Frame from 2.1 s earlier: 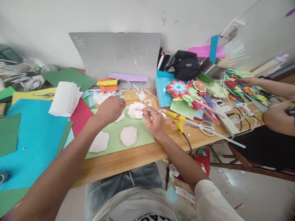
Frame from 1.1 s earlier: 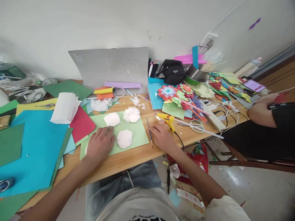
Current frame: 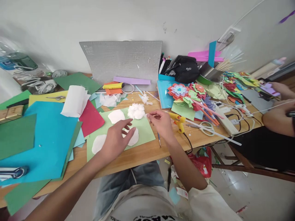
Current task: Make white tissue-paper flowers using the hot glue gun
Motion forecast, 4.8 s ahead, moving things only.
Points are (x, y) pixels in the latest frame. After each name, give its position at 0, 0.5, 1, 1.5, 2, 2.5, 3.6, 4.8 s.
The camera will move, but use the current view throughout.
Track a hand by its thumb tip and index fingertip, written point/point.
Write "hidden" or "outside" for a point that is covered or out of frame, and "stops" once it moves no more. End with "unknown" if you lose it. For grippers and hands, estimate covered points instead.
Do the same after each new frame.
yellow hot glue gun: (178, 119) (178, 119) (178, 119) (178, 119) (178, 119) (178, 119) (150, 115) (145, 113)
small white tissue petal: (146, 115) (139, 122) (135, 125) (136, 126) (137, 126) (133, 124) (128, 117) (129, 117)
left hand: (133, 127)/(132, 119) (138, 121)/(138, 122) (136, 122)/(136, 121) (137, 125)/(134, 121) (139, 126)/(137, 125) (136, 123)/(133, 124) (129, 117)/(127, 119) (129, 117)/(127, 120)
right hand: (148, 115)/(148, 116) (140, 123)/(140, 120) (139, 130)/(133, 125) (138, 126)/(136, 127) (139, 126)/(138, 127) (158, 131)/(156, 130) (149, 120)/(149, 124) (144, 117)/(147, 123)

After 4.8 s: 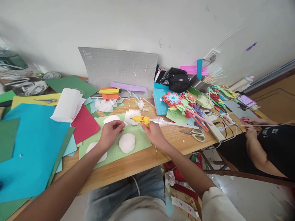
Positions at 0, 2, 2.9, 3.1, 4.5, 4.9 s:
yellow hot glue gun: (142, 120) hidden (149, 122) hidden (142, 121) (142, 121)
small white tissue petal: (126, 123) hidden hidden (140, 127) (128, 122) (128, 122)
left hand: (126, 124)/(124, 126) (176, 141)/(176, 138) (166, 146)/(168, 144) (140, 130)/(141, 130) (126, 124)/(127, 124) (126, 124)/(127, 124)

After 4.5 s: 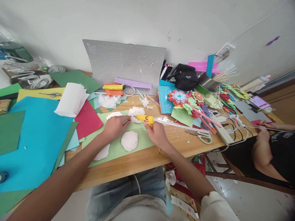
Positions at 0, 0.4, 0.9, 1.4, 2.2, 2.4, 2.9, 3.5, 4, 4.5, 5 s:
thin blue paintbrush: (159, 150) (159, 150) (159, 150) (159, 150) (159, 150) (159, 150) (159, 150) (159, 131) (159, 116) (147, 114) (145, 114)
yellow hot glue gun: (146, 119) (146, 119) (145, 119) (151, 118) (173, 123) (173, 123) (176, 124) stops
small white tissue petal: (131, 119) (131, 119) (131, 119) (132, 118) (132, 113) stops
left hand: (129, 121)/(131, 121) (129, 121)/(130, 121) (129, 121)/(130, 121) (129, 121)/(131, 121) (130, 114)/(131, 116) stops
right hand: (145, 123)/(146, 128) (145, 123)/(145, 127) (145, 122)/(146, 126) (150, 122)/(150, 127) (170, 126)/(172, 128) (168, 127)/(172, 128) (161, 140)/(163, 138) (163, 138)/(158, 133) (153, 117)/(149, 117) (145, 114)/(142, 116) (143, 116)/(140, 118)

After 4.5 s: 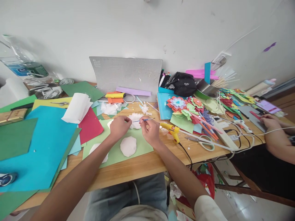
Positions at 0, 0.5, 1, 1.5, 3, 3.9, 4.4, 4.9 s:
thin blue paintbrush: (144, 120) (142, 121) (136, 115) (135, 115) (147, 118) (143, 122) (141, 123) (144, 123)
left hand: (130, 121)/(130, 123) (130, 121)/(130, 123) (129, 122)/(130, 123) (128, 123)/(129, 121) (127, 124)/(128, 117) stops
right hand: (142, 121)/(139, 122) (140, 122)/(138, 124) (136, 116)/(134, 118) (134, 115)/(134, 118) (145, 117)/(143, 120) (140, 123)/(137, 124) (138, 121)/(137, 123) (141, 122)/(139, 123)

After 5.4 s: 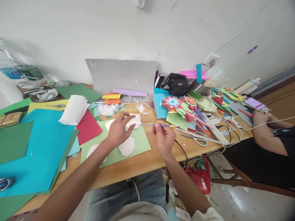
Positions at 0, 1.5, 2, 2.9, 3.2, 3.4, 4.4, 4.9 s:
thin blue paintbrush: (160, 126) (168, 158) (170, 157) (174, 155) (157, 139) (153, 136) (155, 138) (155, 138)
left hand: (134, 124)/(135, 118) (141, 145)/(140, 153) (146, 149)/(145, 155) (138, 149)/(141, 152) (141, 155)/(140, 158) (150, 169)/(142, 170) (139, 114)/(139, 111) (145, 104)/(142, 105)
right hand: (157, 123)/(154, 126) (166, 159)/(162, 157) (167, 156)/(163, 155) (174, 154)/(171, 153) (160, 143)/(153, 139) (156, 141)/(151, 138) (178, 142)/(177, 139) (178, 145)/(177, 141)

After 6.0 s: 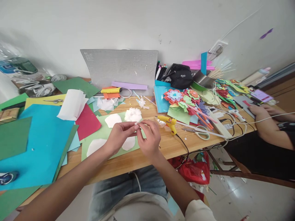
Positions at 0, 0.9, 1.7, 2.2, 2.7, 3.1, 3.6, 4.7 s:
yellow hot glue gun: (168, 122) (168, 122) (167, 122) (147, 121) (142, 122) stops
small white tissue petal: (137, 125) (134, 128) (126, 118) (128, 119) (126, 119) stops
left hand: (139, 126)/(141, 125) (134, 129)/(132, 130) (126, 118)/(125, 121) (128, 118)/(128, 120) (124, 118)/(124, 120) stops
right hand: (140, 128)/(136, 125) (146, 129)/(144, 129) (166, 125)/(167, 123) (147, 126)/(145, 123) (143, 125)/(143, 124) stops

